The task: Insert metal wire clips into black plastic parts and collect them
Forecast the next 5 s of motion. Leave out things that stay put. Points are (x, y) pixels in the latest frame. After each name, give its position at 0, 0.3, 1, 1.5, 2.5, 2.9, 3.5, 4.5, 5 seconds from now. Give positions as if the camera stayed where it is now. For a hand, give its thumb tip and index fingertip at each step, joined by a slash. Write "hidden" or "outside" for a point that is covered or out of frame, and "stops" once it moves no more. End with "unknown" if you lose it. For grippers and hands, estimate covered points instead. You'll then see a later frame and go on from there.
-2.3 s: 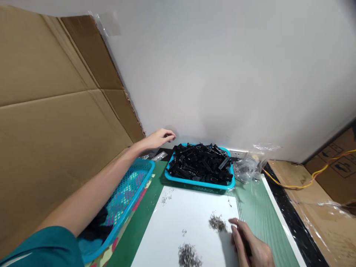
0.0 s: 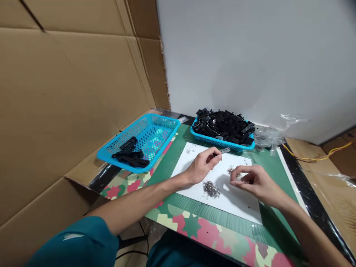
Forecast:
black plastic part: (220, 152) (229, 162) (230, 172) (221, 174) (229, 164) (229, 171) (232, 169) (234, 169) (234, 174)
thin metal pin tool: hidden hidden hidden hidden (253, 170) hidden hidden (236, 185) (246, 184)
left hand: (224, 157)/(222, 161) (229, 169)/(230, 160) (229, 171)/(230, 173) (225, 174)/(225, 177) (226, 170)/(225, 165) (230, 178)/(233, 171) (223, 171)/(225, 172) (226, 175)/(225, 174) (231, 180)/(230, 171)
right hand: (229, 181)/(233, 186) (243, 170)/(244, 172) (234, 171)/(235, 170) (227, 172)/(226, 178) (241, 167)/(242, 173) (241, 167)/(250, 177) (233, 183)/(230, 185) (231, 180)/(228, 175) (241, 177)/(236, 178)

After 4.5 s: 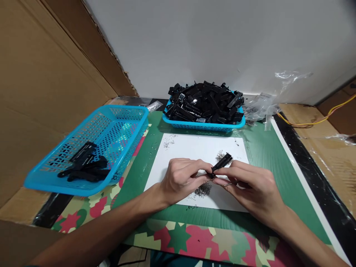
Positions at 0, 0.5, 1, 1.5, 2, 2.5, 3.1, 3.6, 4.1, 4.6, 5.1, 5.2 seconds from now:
black plastic part: (220, 165) (221, 170) (223, 175) (220, 178) (220, 176) (218, 177) (219, 179) (220, 177) (219, 178) (219, 176) (219, 178) (220, 175)
thin metal pin tool: (225, 186) (237, 181) (234, 168) (231, 157) (231, 159) (228, 163) (228, 162) (227, 173) (231, 178) (228, 175) (227, 177) (228, 179)
left hand: (212, 174)/(210, 172) (219, 179)/(216, 168) (217, 179)/(217, 173) (217, 180)/(215, 176) (217, 179)/(214, 178) (217, 177)/(214, 179) (217, 180)/(214, 182) (217, 179)/(215, 179) (218, 179)/(216, 179) (218, 179)/(215, 178) (219, 180)/(215, 180) (219, 180)/(214, 181)
right hand: (218, 180)/(213, 176) (230, 172)/(224, 174) (237, 161)/(225, 160) (220, 166)/(222, 170) (220, 167)/(222, 171) (220, 169)/(222, 175) (220, 168)/(223, 173) (225, 174)/(219, 176) (223, 181)/(220, 184) (222, 178)/(219, 180) (223, 180)/(221, 182) (223, 182)/(222, 183)

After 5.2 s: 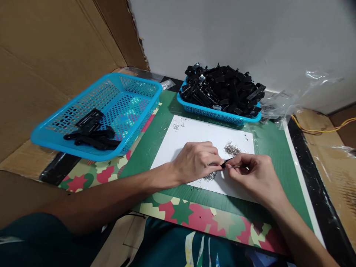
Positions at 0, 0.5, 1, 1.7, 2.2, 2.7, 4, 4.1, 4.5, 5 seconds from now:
thin metal pin tool: (234, 167) (235, 168) (235, 169) (235, 170) (234, 164) (249, 148) (238, 166) stops
right hand: (229, 169)/(226, 170) (228, 170)/(227, 172) (228, 171)/(229, 173) (226, 168)/(229, 174) (228, 166)/(224, 167) (245, 149)/(239, 156) (227, 164)/(233, 172) (227, 165)/(232, 172) (226, 167)/(235, 175) (226, 167)/(233, 176)

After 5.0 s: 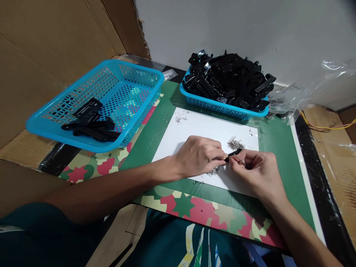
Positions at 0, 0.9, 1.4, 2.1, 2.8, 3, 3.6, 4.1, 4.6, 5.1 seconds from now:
black plastic part: (233, 155) (233, 155) (233, 154) (230, 156) (225, 157) (230, 154) (221, 129) stops
thin metal pin tool: (241, 163) (241, 164) (238, 162) (248, 144) (243, 152) (261, 147) (221, 163) (225, 159) (223, 162) (226, 159)
left hand: (224, 158)/(222, 160) (226, 160)/(223, 161) (226, 160)/(221, 160) (228, 161)/(222, 160) (222, 155)/(222, 159) (229, 156)/(227, 155) (223, 135)/(217, 131) (222, 138)/(222, 134) stops
right hand: (229, 162)/(236, 171) (229, 162)/(239, 171) (230, 162)/(230, 168) (236, 149)/(239, 151) (232, 153)/(235, 158) (249, 148)/(248, 150) (221, 165)/(217, 168) (223, 162)/(221, 166) (224, 161)/(221, 163) (221, 158)/(219, 164)

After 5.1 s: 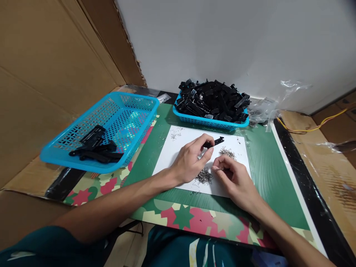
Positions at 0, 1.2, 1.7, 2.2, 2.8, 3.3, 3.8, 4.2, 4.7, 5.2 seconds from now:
black plastic part: (214, 142) (228, 167) (220, 149) (224, 155) (223, 161) (220, 160) (226, 167) stops
thin metal pin tool: (220, 168) (244, 169) (241, 160) (244, 151) (239, 157) (233, 164) (244, 166) (240, 167) (238, 165) (237, 167)
left hand: (213, 150)/(214, 148) (225, 173)/(233, 168) (216, 154)/(222, 150) (218, 160)/(225, 156) (222, 165)/(226, 165) (221, 162)/(223, 165) (225, 174)/(229, 164) (226, 178)/(225, 171) stops
right hand: (214, 167)/(214, 173) (234, 173)/(239, 176) (236, 160)/(237, 168) (239, 152)/(241, 157) (222, 167)/(230, 163) (224, 165)/(222, 166) (238, 167)/(240, 176) (233, 169)/(236, 177) stops

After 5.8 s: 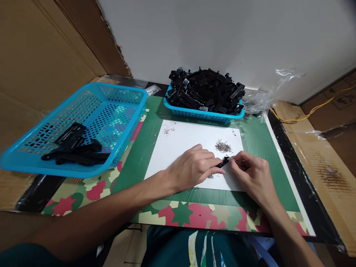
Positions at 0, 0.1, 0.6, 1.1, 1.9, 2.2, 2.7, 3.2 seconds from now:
black plastic part: (222, 162) (223, 163) (222, 164) (223, 164) (224, 163) (224, 163) (216, 135) (160, 64)
thin metal pin tool: (234, 159) (234, 160) (233, 160) (240, 152) (240, 150) (238, 153) (241, 154) (231, 167)
left hand: (225, 171)/(221, 165) (224, 171)/(221, 165) (225, 172)/(221, 165) (225, 174)/(220, 167) (224, 173)/(222, 166) (224, 171)/(222, 166) (212, 144)/(216, 135) (165, 56)/(162, 72)
right hand: (230, 160)/(232, 169) (230, 161)/(233, 169) (230, 161)/(229, 168) (245, 148)/(243, 150) (236, 149)/(236, 154) (234, 153)/(235, 157) (240, 159)/(234, 159) (235, 169)/(226, 171)

